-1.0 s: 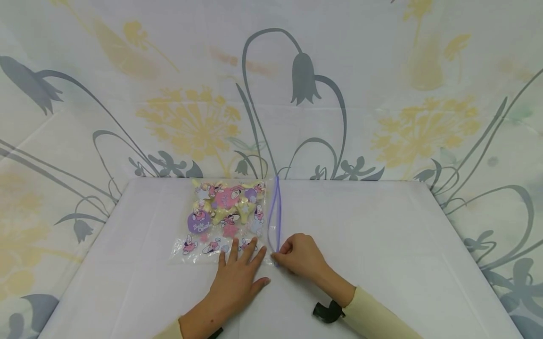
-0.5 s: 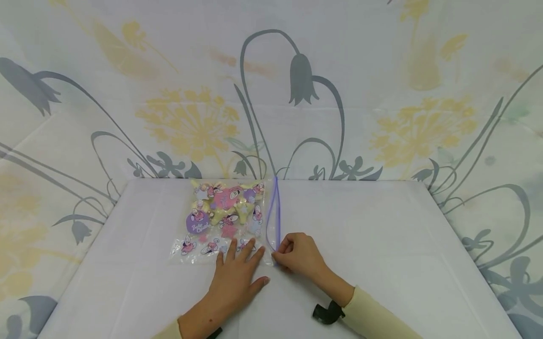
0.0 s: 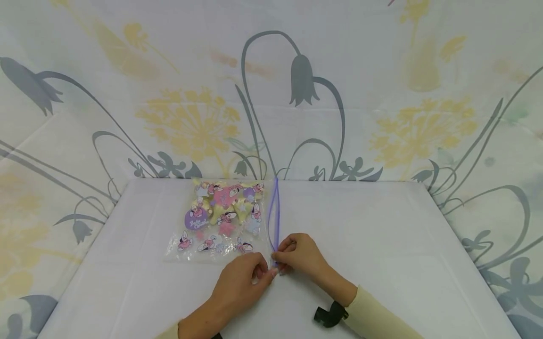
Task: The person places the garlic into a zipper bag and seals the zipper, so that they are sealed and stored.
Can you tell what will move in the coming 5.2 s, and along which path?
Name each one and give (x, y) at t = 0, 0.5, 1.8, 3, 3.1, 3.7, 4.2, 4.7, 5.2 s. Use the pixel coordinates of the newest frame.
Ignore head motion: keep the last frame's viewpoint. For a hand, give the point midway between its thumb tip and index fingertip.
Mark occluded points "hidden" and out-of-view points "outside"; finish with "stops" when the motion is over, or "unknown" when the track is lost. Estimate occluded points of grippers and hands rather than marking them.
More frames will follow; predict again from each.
printed clear zipper bag of garlic: (226, 219) (224, 219) (225, 219) (226, 220) (226, 219) (227, 219) (228, 220) (234, 219) (238, 219)
left hand: (274, 272) (283, 266) (276, 256) (276, 258) (276, 257) (276, 257) (279, 258) (282, 260) (284, 260)
right hand: (278, 254) (279, 248) (277, 254) (280, 228) (280, 225) (281, 212) (282, 198) (289, 186) (294, 182)

